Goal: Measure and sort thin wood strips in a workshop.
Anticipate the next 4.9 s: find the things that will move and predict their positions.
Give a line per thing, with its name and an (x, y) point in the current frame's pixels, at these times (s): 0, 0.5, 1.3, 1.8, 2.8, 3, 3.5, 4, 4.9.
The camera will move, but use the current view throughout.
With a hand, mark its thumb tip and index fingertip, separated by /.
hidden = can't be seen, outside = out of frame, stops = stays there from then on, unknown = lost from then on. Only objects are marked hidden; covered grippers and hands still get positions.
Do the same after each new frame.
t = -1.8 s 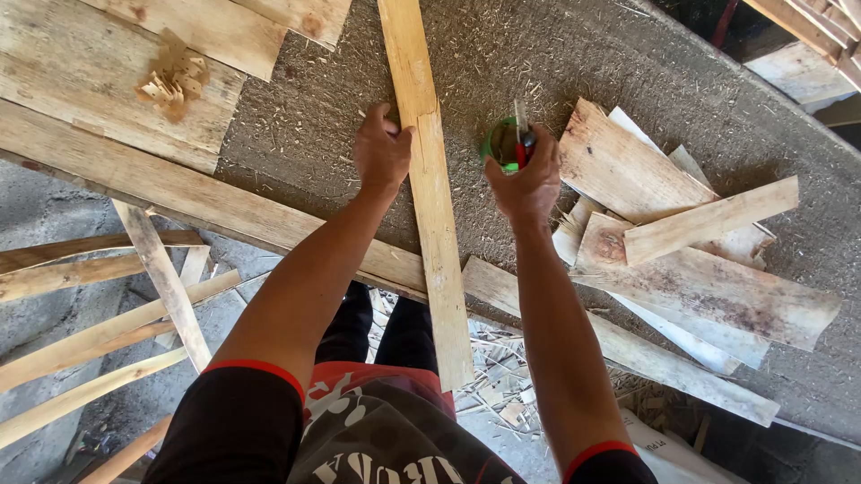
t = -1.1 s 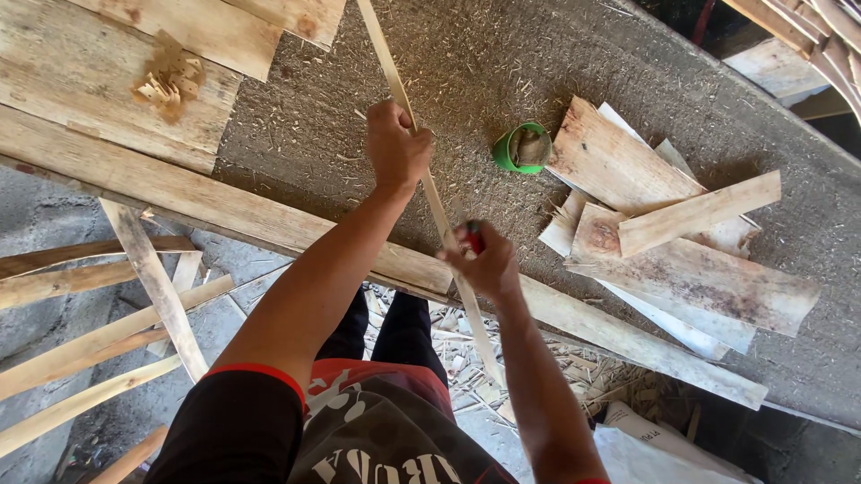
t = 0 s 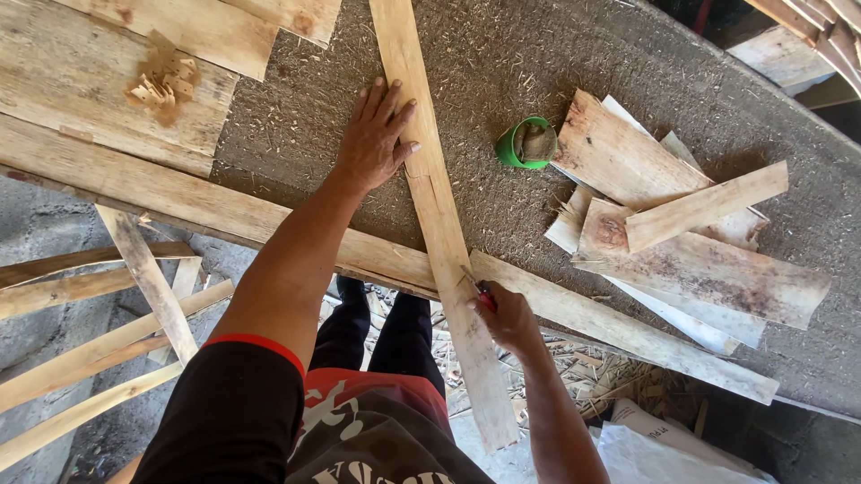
red utility knife: (483, 297) (459, 171) outside outside outside outside (410, 13) (414, 41) (439, 133)
right hand: (471, 301)/(479, 300) (450, 170)/(458, 154) (427, 25)/outside (425, 21)/outside (431, 30)/outside (430, 34)/outside (426, 41)/(417, 12) (435, 72)/(422, 34) (451, 156)/(446, 125)

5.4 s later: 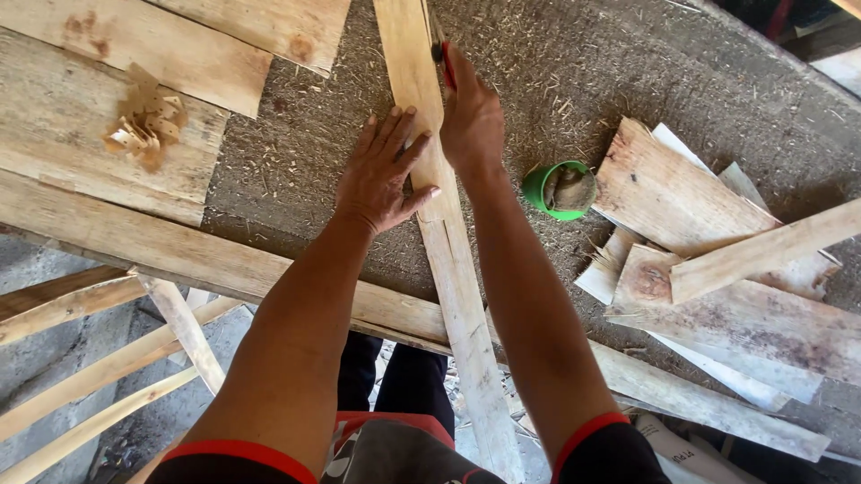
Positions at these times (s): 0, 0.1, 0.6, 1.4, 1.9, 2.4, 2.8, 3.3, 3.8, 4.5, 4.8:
long pale wood veneer strip: (441, 218) (441, 218) (441, 218) (441, 218) (433, 211) (432, 210) (422, 190) (285, 33) (235, 26) (227, 169) (227, 169)
red utility knife: (445, 60) (438, 50) (439, 57) (496, 254) (506, 397) (510, 397) (521, 395) (444, 148) (427, 102) (421, 141) (410, 125)
long thin wood sliver: hidden hidden hidden (457, 54) (456, 42) (463, 24) (223, 43) (111, 312) hidden hidden hidden
left hand: (440, 190)/(427, 128) (439, 189)/(426, 128) (438, 188)/(426, 128) (435, 189)/(423, 129) (445, 71)/(432, 54) (423, 43)/(421, 20) (268, 126)/(274, 108) (192, 342)/(190, 328) (233, 346)/(218, 336) (423, 241)/(399, 172) (422, 239)/(401, 173)
right hand: (457, 88)/(453, 49) (449, 73)/(444, 33) (452, 81)/(449, 51) (496, 285)/(487, 256) (445, 421)/(494, 390) (456, 416)/(499, 390) (465, 414)/(505, 387) (393, 197)/(423, 153) (366, 158)/(417, 108) (435, 169)/(430, 122) (424, 165)/(421, 111)

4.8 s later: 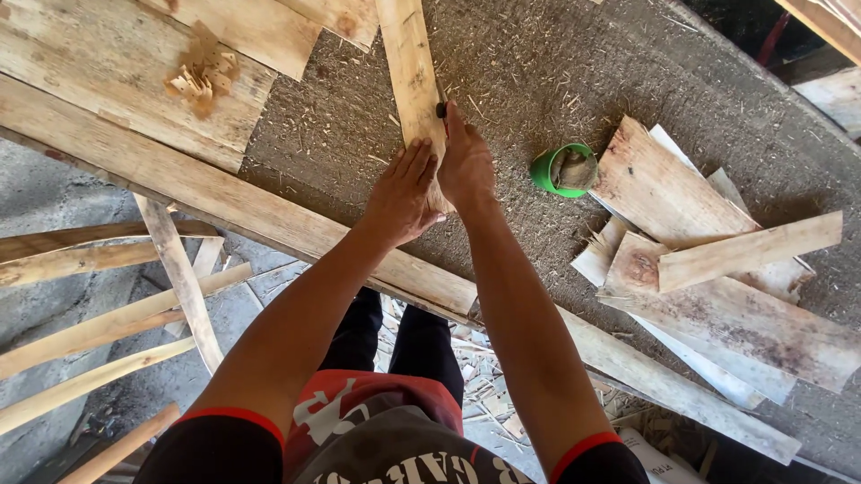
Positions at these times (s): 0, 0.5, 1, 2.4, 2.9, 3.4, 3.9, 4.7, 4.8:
long pale wood veneer strip: (400, 13) (400, 13) (400, 13) (400, 13) (400, 13) (400, 13) (402, 66) (404, 44) (407, 38)
red utility knife: (444, 113) (442, 122) (446, 135) (451, 182) (458, 203) (459, 219) (469, 261) (509, 181) (509, 197)
thin wood sliver: hidden hidden hidden hidden hidden (453, 163) (453, 163) (467, 158) (465, 176)
left hand: (443, 217)/(432, 153) (444, 213)/(430, 149) (444, 209)/(431, 149) (446, 211)/(432, 150) (447, 214)/(432, 150) (445, 215)/(434, 149) (443, 211)/(432, 149) (411, 143)/(414, 116) (410, 140)/(414, 114)
right hand: (452, 150)/(456, 101) (456, 163)/(452, 110) (460, 173)/(451, 124) (463, 217)/(456, 174) (470, 238)/(463, 195) (468, 252)/(464, 213) (481, 280)/(477, 249) (481, 208)/(489, 208) (485, 221)/(492, 222)

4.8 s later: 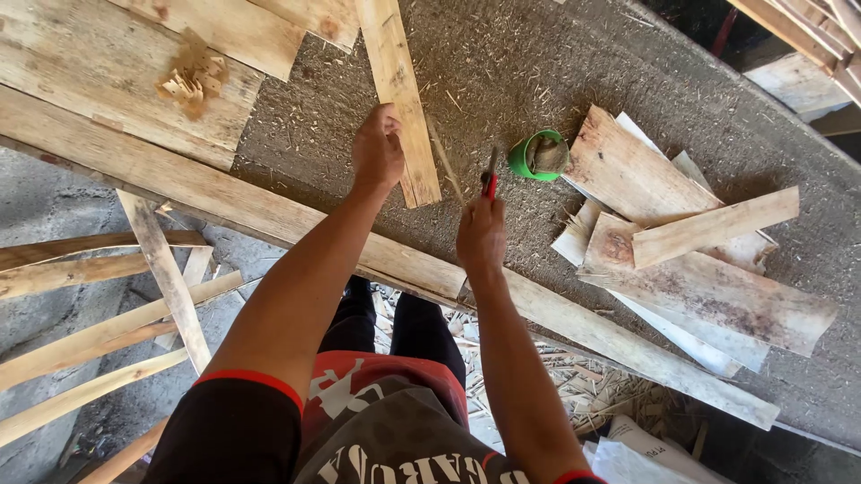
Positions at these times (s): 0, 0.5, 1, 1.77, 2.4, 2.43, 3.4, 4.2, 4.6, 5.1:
long pale wood veneer strip: (379, 13) outside outside (416, 26) (414, 71) (413, 73) (412, 85) (409, 89) (407, 91) (401, 89)
red utility knife: (490, 183) (456, 270) (455, 187) (511, 242) (499, 309) (499, 309) (494, 324) (493, 326) (494, 323) (479, 244)
left hand: (392, 133)/(394, 108) (403, 103)/(366, 85) (413, 107)/(402, 107) (399, 58)/(402, 58) (428, 182)/(422, 167) (427, 183)/(422, 168) (419, 184)/(415, 177) (416, 192)/(410, 184) (413, 190)/(394, 191) (416, 125)/(407, 78)
right hand: (469, 207)/(475, 207) (440, 296)/(440, 282) (413, 229)/(450, 194) (494, 266)/(490, 258) (469, 330)/(479, 311) (469, 330)/(478, 312) (466, 339)/(470, 336) (468, 341)/(471, 336) (474, 343)/(473, 337) (473, 264)/(468, 252)

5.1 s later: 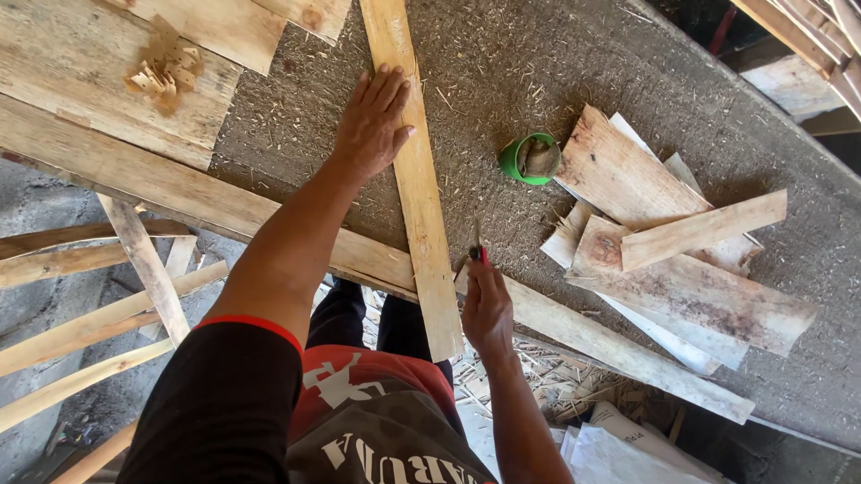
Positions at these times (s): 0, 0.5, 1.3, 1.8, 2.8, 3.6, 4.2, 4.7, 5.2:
red utility knife: (480, 257) (416, 88) (407, 80) (407, 82) (404, 82) (419, 134) (411, 59) (403, 56) (415, 146)
left hand: (415, 129)/(406, 79) (408, 123)/(398, 77) (406, 123)/(394, 76) (407, 117)/(394, 70) (404, 106)/(391, 60) stops
right hand: (474, 277)/(469, 264) (426, 113)/(426, 75) (422, 111)/(418, 75) (424, 113)/(419, 78) (420, 118)/(417, 82) (433, 166)/(430, 135) (420, 89)/(424, 47) (420, 86)/(416, 53) (429, 169)/(426, 147)

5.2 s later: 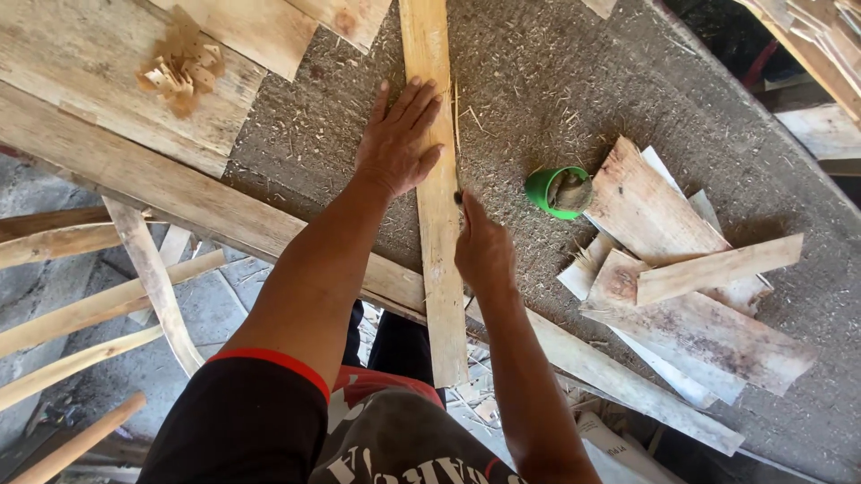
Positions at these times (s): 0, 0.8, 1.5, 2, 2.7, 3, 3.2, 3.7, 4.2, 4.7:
long pale wood veneer strip: (430, 114) (430, 114) (430, 114) (430, 114) (443, 113) (460, 125) (478, 140) (476, 150) (514, 177) (494, 141)
red utility knife: (460, 200) (502, 321) (520, 318) (576, 307) (571, 361) (571, 361) (571, 361) (571, 361) (571, 361) (580, 349)
short thin wood sliver: (456, 118) (469, 140) (491, 126) hidden hidden hidden hidden hidden hidden hidden
left hand: (444, 145)/(439, 94) (478, 116)/(463, 114) (496, 122)/(491, 97) (495, 96)/(499, 87) (254, 310)/(248, 299) (287, 325)/(270, 312) (324, 310)/(313, 303) (468, 188)/(471, 181) (514, 207)/(517, 200) (509, 177)/(507, 171)
right hand: (466, 214)/(465, 191) (477, 338)/(476, 326) (494, 328)/(487, 320) (547, 325)/(547, 309) (424, 271)/(474, 236) (464, 271)/(474, 251) (497, 272)/(494, 263) (535, 322)/(530, 306) (600, 355)/(598, 335) (577, 323)/(580, 312)

